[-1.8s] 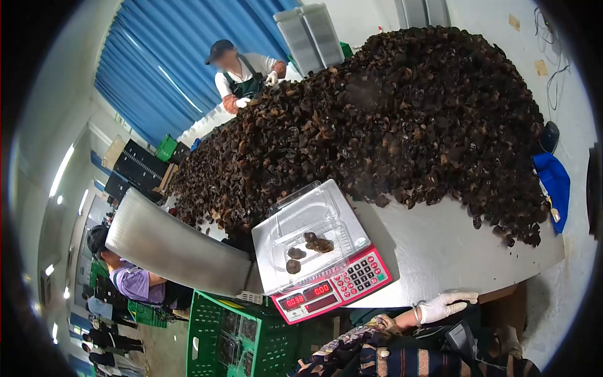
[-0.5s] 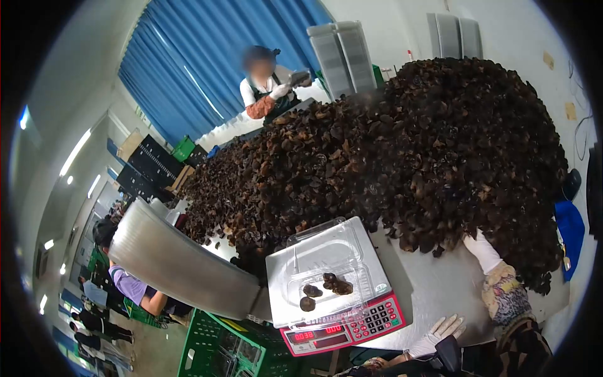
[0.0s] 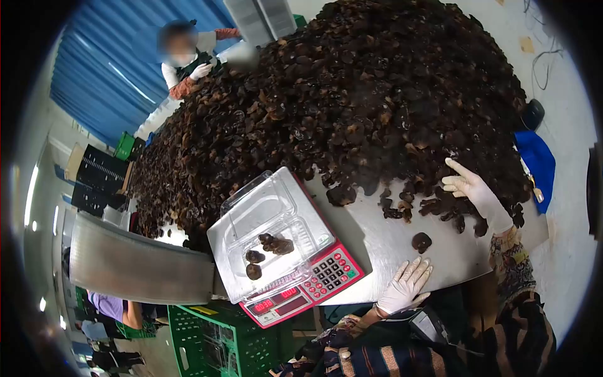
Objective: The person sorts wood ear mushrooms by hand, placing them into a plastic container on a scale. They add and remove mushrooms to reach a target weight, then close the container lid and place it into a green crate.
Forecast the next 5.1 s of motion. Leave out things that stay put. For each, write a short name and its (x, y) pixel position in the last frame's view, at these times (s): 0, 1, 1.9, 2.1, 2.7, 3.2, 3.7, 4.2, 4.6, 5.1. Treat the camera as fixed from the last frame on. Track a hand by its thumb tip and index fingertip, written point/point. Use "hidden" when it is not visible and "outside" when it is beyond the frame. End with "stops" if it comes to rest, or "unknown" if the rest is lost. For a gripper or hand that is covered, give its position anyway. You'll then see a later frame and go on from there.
left hand: (428, 293)/(430, 266) (423, 295)/(422, 275) (413, 278)/(395, 252) (415, 278)/(390, 251) (416, 277)/(382, 248) (416, 277)/(383, 249) (414, 274)/(383, 248) (411, 274)/(377, 249) (417, 278)/(378, 248) (418, 279)/(382, 248)
right hand: (454, 181)/(447, 163) (338, 167)/(336, 146) (460, 154)/(449, 162) (461, 141)/(461, 126) (430, 231)/(434, 212) (404, 264)/(403, 256) (409, 258)/(412, 242) (390, 260)/(393, 238) (450, 216)/(461, 194) (429, 233)/(435, 214)

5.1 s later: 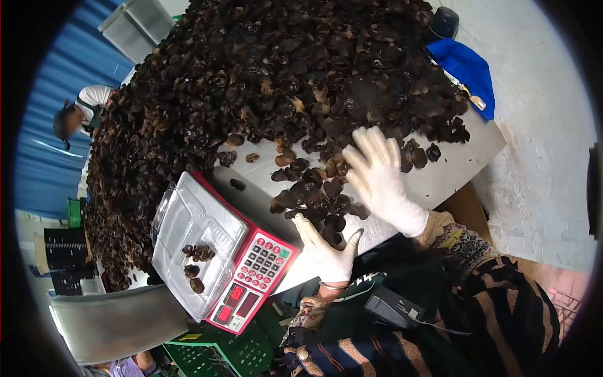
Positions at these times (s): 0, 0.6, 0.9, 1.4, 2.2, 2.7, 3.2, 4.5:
large handful of wood ear mushrooms: (318, 200) (318, 200) (318, 191) (305, 198) (301, 207) (321, 194) (325, 205) (322, 197)
left hand: (362, 234)/(303, 217) (363, 235)/(302, 218) (362, 235)/(305, 219) (360, 233)/(299, 221) (350, 231)/(296, 222) (349, 232)/(296, 222) (357, 231)/(299, 219) (328, 213)/(297, 180)
right hand: (349, 182)/(348, 160) (349, 108)/(354, 90) (314, 225)/(308, 207) (313, 209)/(310, 181) (308, 224)/(307, 204) (315, 230)/(304, 219) (342, 145)/(338, 151) (345, 212)/(322, 171)

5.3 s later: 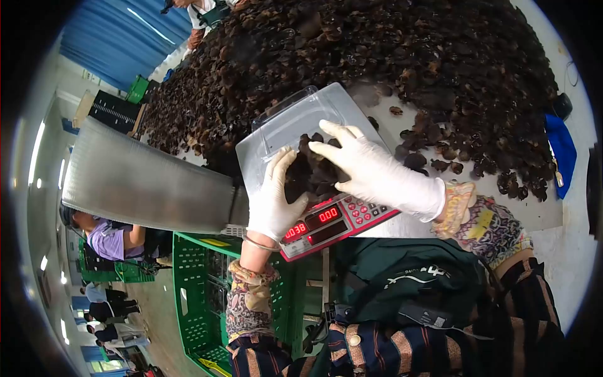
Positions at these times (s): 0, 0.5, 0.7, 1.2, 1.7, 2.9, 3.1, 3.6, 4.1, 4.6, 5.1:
small clump of wood ear mushrooms: hidden hidden hidden hidden hidden hidden hidden (323, 126) (393, 140) (425, 157) (414, 145)
few wood ear mushroom pieces: hidden hidden hidden (413, 150) (364, 113) (325, 152) (325, 152) hidden hidden hidden hidden
left hand: (304, 194)/(292, 150) (302, 191)/(280, 154) (255, 194)/(241, 170) (277, 200)/(250, 172) (312, 195)/(256, 160) (280, 204)/(266, 177) (287, 198)/(282, 179) (293, 188)/(287, 175) (228, 185)/(228, 164) (220, 167)/(227, 156) (230, 145)/(239, 141)
right hand: (340, 181)/(316, 143) (318, 184)/(299, 156) (395, 145)/(387, 121) (407, 171)/(401, 157) (363, 127)/(355, 108) (429, 169)/(425, 163) (387, 160)/(378, 145) (350, 122)/(341, 125) (422, 133)/(414, 126) (449, 150)/(442, 144) (444, 146)/(440, 134)

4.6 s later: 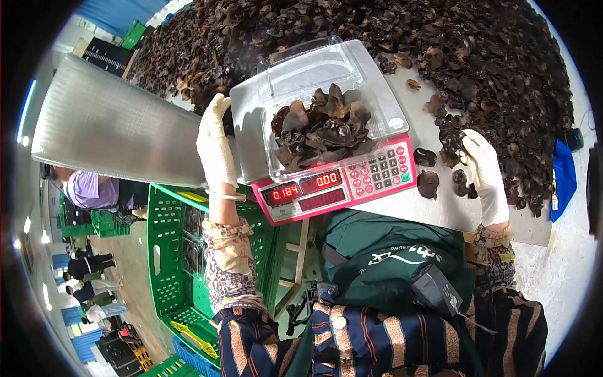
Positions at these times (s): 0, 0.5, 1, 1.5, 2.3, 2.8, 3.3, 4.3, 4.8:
clear plastic clamshell container: (317, 115) (317, 115) (316, 112) (334, 120) (222, 198) (224, 278) (226, 274) (216, 244) (216, 244)
large handful of wood ear mushrooms: (320, 129) (320, 129) (320, 129) (335, 117) (210, 206) (223, 278) (225, 274) hidden hidden
small clump of wood ear mushrooms: (453, 139) (445, 123) (445, 123) hidden hidden hidden hidden hidden hidden
left hand: (210, 109)/(220, 98) (226, 85)/(236, 84) (222, 72)/(240, 82) (270, 141)/(270, 128) (173, 231)/(184, 211) (217, 300)/(228, 303) (210, 285)/(221, 289) (93, 161)/(56, 177) (45, 117)/(47, 123)
right hand: (466, 140)/(459, 132) (462, 134)/(460, 121) (439, 113)/(440, 105) (406, 132)/(396, 121) (280, 229)/(265, 179) (321, 185)/(310, 177) (337, 184)/(327, 179) (441, 140)/(441, 122) (495, 142)/(477, 129)

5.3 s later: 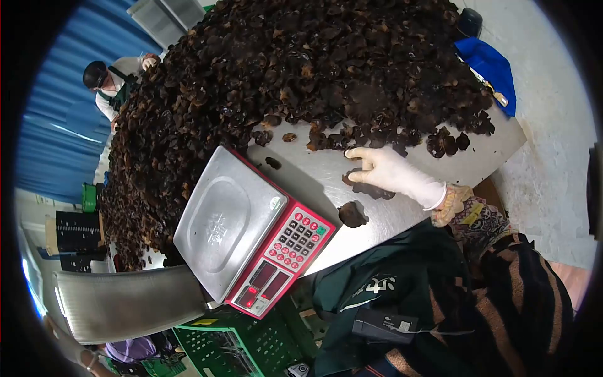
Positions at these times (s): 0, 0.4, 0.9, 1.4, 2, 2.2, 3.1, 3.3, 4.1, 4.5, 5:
clear plastic clamshell container: hidden (198, 230) (225, 231) (233, 221) stops
small handful of wood ear mushrooms: (366, 185) (360, 183) (246, 189) (236, 241) stops
right hand: (353, 177)/(351, 160) (351, 195)/(354, 184) (254, 191)/(260, 177) (299, 161)/(292, 140) (384, 141)/(388, 117) (371, 192)/(371, 167) (358, 172)/(352, 164) (358, 175)/(352, 168) (373, 189)/(366, 168) (378, 177)/(377, 170) (372, 157)/(374, 153)

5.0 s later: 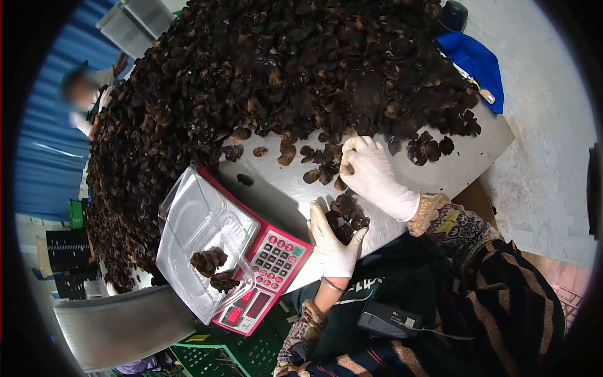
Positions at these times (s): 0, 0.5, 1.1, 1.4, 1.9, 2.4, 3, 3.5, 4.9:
handful of wood ear mushrooms: (346, 216) (346, 216) (346, 216) (346, 216) (346, 216) (346, 216) (346, 216) (346, 216) (328, 213)
left hand: (363, 231)/(315, 205) (364, 230)/(317, 205) (365, 231)/(316, 206) (364, 230)/(314, 206) (366, 230)/(310, 207) (364, 229)/(306, 208) (363, 229)/(301, 209) (363, 228)/(302, 209) (355, 220)/(303, 204)
right hand: (347, 170)/(349, 165) (331, 163)/(334, 157) (342, 165)/(348, 173) (360, 172)/(356, 161) (332, 168)/(327, 154) (313, 193)/(305, 183) (298, 176)/(288, 167) (246, 184)/(241, 175) (327, 225)/(315, 201)

